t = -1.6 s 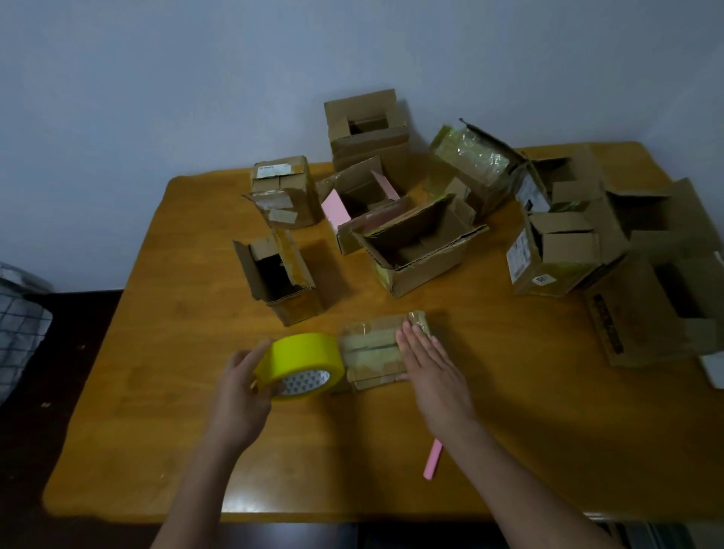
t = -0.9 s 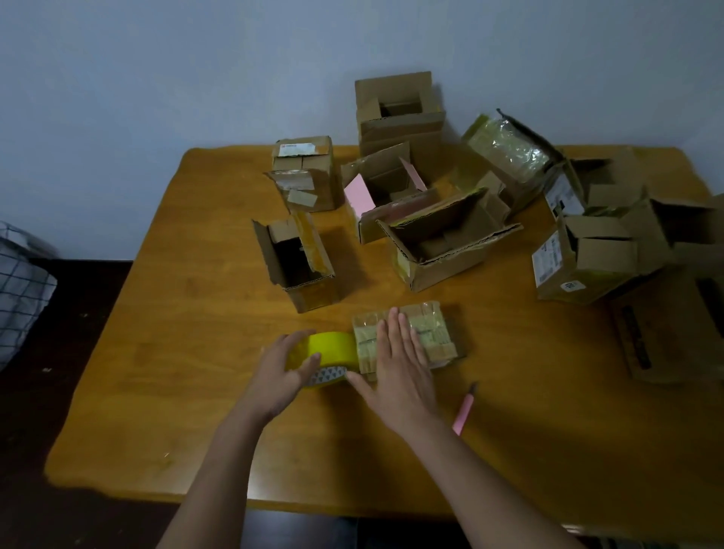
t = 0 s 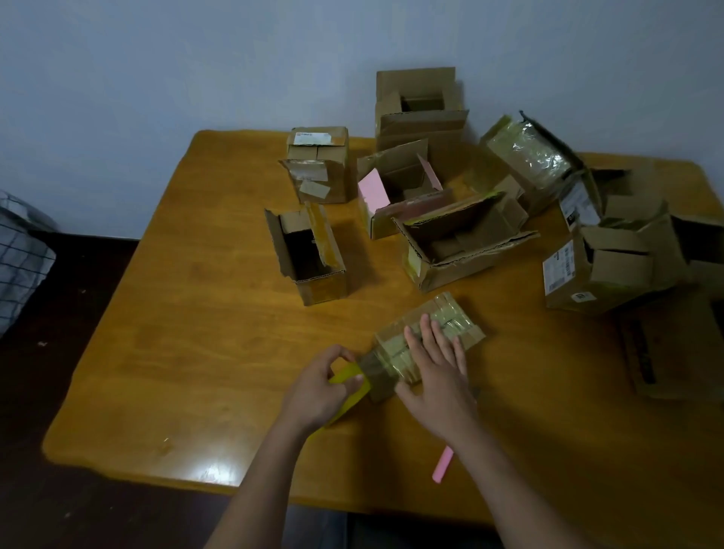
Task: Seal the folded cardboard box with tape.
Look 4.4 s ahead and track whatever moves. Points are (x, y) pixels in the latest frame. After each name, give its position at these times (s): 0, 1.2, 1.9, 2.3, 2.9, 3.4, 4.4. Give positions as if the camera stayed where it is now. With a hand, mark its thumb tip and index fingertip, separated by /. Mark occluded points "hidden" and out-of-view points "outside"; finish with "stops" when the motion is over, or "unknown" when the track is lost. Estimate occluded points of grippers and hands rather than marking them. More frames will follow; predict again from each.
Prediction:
yellow tape roll: (345, 392) (329, 411) (320, 410) (324, 407) (313, 410) (316, 412) (307, 406)
pink utility knife: (446, 460) (446, 460) (473, 444) (405, 407) (426, 390) (457, 408) (451, 405)
left hand: (362, 370)/(356, 361) (355, 371)/(357, 376) (352, 368)/(349, 378) (349, 364)/(346, 375) (326, 364)/(327, 373) (332, 370)/(335, 377) (298, 407)/(260, 345)
right hand: (393, 375)/(407, 320) (454, 374)/(455, 354) (446, 403)/(449, 390) (388, 391)/(378, 378) (406, 365)/(400, 355) (459, 418)/(463, 401) (327, 375)/(333, 388)

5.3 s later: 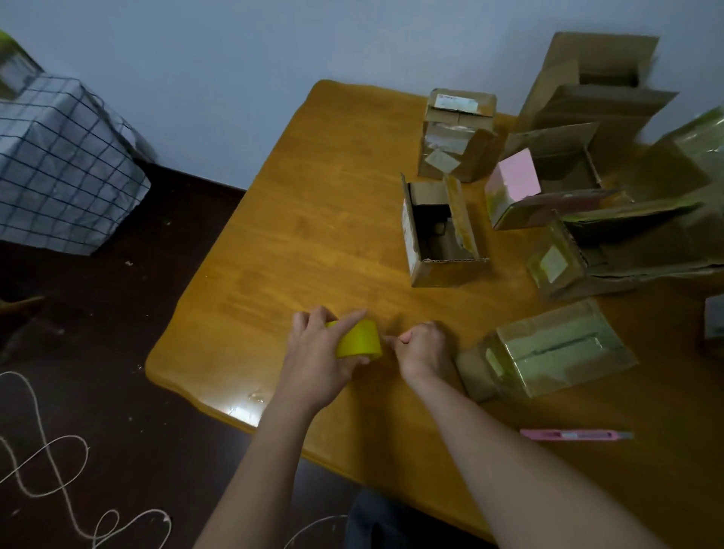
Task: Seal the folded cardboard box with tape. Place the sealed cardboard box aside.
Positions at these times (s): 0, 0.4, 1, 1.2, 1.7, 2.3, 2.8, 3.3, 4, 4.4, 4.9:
yellow tape roll: (353, 341) (360, 340) (380, 339) stops
small taped box with torn flaps: (554, 350) (554, 350) (547, 349) (552, 350) (543, 351) (542, 351) (563, 379) (557, 333) (525, 315) (506, 294) (550, 274)
long open cardboard box: (628, 247) (628, 247) (628, 247) (628, 247) (628, 247) (628, 247) (628, 247) (628, 247) (628, 247) (629, 236) (668, 294)
left hand: (370, 350)/(364, 300) (375, 351)/(370, 298) (469, 333)/(463, 318) (508, 345)/(526, 357) (522, 347)/(511, 335) (517, 313)/(518, 336) (537, 336)/(535, 332) (521, 334)/(506, 316) (484, 349)/(485, 333) (476, 337)/(465, 314) (521, 318)/(502, 297)
right hand: (388, 333)/(396, 345) (422, 346)/(436, 338) (590, 362)/(586, 340) (591, 343)/(614, 321) (578, 348)/(586, 362) (603, 327)/(576, 366) (642, 337)/(608, 334) (601, 375)/(610, 337) (668, 280)/(646, 297) (671, 255)/(666, 262) outside

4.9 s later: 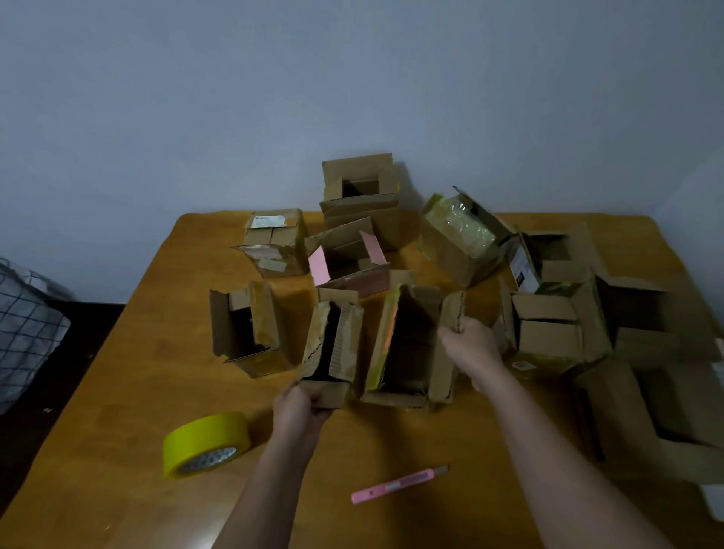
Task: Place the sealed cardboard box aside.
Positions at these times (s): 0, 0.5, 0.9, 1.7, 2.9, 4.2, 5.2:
narrow box with orange-taped flap: (251, 329) (251, 329) (244, 325) (263, 312) stops
long open cardboard box: (413, 344) (398, 341) stops
small box with white label on top: (274, 242) (274, 242) (274, 242) (274, 242) (268, 274) (252, 279) (252, 279)
box with pink flaps: (347, 259) (347, 259) (347, 259) (347, 260) (338, 276) (330, 276) (338, 271)
box with glossy taped flap: (465, 235) (465, 235) (465, 235) (465, 235) (465, 235) (465, 235) (435, 245)
left hand: (314, 393)/(309, 376) (287, 382)/(260, 378) (224, 344)/(206, 339) (249, 271)/(238, 236) (274, 278)/(264, 286) (305, 258)/(293, 236) (365, 247)/(371, 257)
right hand: (442, 327)/(445, 335) (428, 324)/(442, 321) (378, 299)/(388, 281) (326, 269)/(342, 252) (343, 284)/(354, 269) (372, 239)/(372, 226) (421, 249)/(423, 256)

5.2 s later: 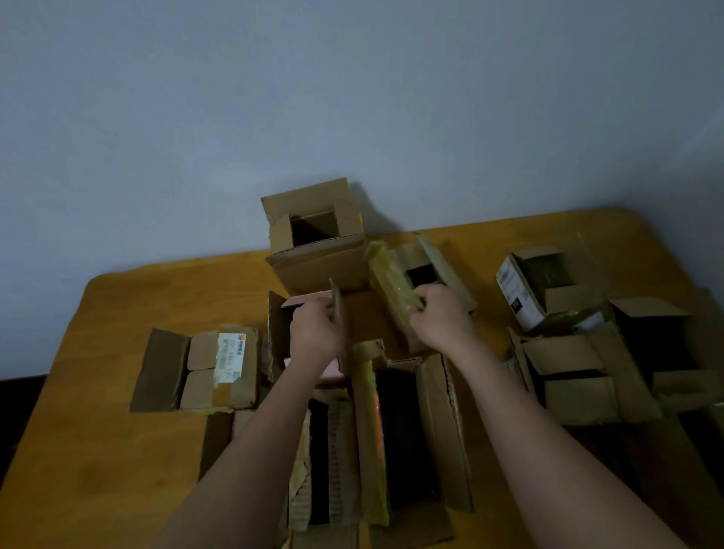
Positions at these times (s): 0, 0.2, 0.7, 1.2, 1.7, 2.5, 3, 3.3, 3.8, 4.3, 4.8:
long open cardboard box: (407, 439) (407, 439) (407, 439) (407, 439) (407, 439) (407, 439) (407, 439) (390, 461) (378, 442) (370, 450) (368, 443)
box with pink flaps: (307, 337) (308, 335) (266, 360) stops
box with glossy taped flap: (420, 289) (398, 297) (374, 304) (337, 317) (342, 319) (339, 315) (340, 316) stops
tall plain cardboard box: (316, 238) (316, 238) (316, 238) (316, 238) (343, 225) (423, 291) (423, 300) stops
box with shipping label and sticker: (571, 379) (571, 379) (571, 379) (571, 379) (571, 379) (571, 379) (571, 379) (542, 382) (471, 412) (461, 454) (461, 470)
large box with black print: (667, 470) (667, 470) (667, 470) (667, 470) (667, 470) (667, 470) (667, 470) (667, 470) (667, 470) (667, 470) (642, 451)
left hand: (336, 308)/(346, 321) (337, 307)/(347, 302) (352, 300)/(346, 301) (320, 302)/(280, 300) (326, 310)/(297, 288) (327, 329)/(302, 312) (388, 335)/(372, 309) (457, 412)/(428, 401) (427, 438)/(414, 416) (406, 468)/(410, 437) (447, 476)/(416, 406)
right hand: (408, 304)/(410, 311) (391, 325)/(388, 317) (386, 309)/(405, 277) (356, 267)/(369, 251) (373, 235)/(374, 240) (389, 332)/(391, 309) (523, 364)/(548, 328) (506, 431)/(536, 380) (476, 452)/(464, 430) (472, 481)/(458, 452) (666, 520)/(660, 524)

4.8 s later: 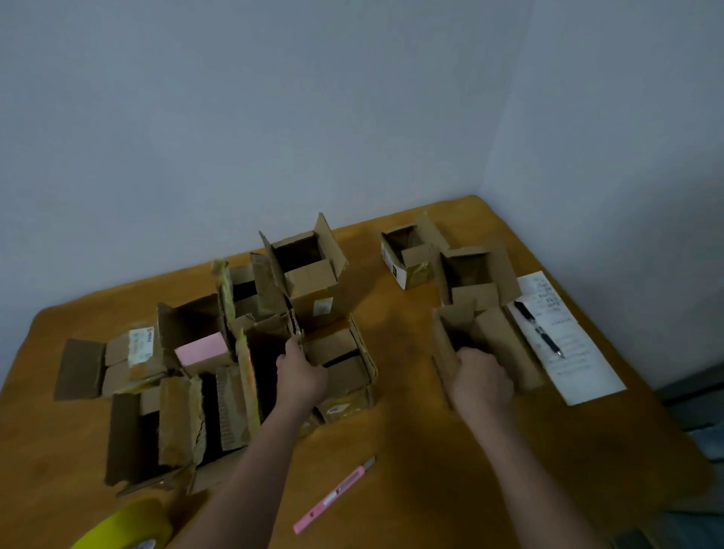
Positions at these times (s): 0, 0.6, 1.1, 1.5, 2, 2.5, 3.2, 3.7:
long open cardboard box: (275, 377) (277, 392) stops
large box with black print: (484, 353) (405, 368) (403, 374) stops
small box with black-and-white label: (412, 251) (412, 251) (412, 249) (404, 251) (388, 255) (351, 254) stops
open box with wide flap and side label: (473, 277) (473, 277) (473, 277) (473, 277) (473, 277) (473, 277) (415, 285) (412, 287)
left hand: (318, 370)/(296, 331) (309, 333)/(293, 310) (347, 266)/(329, 245) (337, 273)/(325, 249) (339, 276)/(327, 254) (327, 279)/(320, 249) (318, 307)/(314, 284) (299, 326)/(292, 301)
right hand: (459, 366)/(456, 370) (401, 310)/(399, 299) (395, 264)/(399, 231) (391, 267)/(393, 242) (394, 264)/(391, 263) (371, 262)/(368, 248) (392, 281)/(393, 294) (372, 292)/(379, 299)

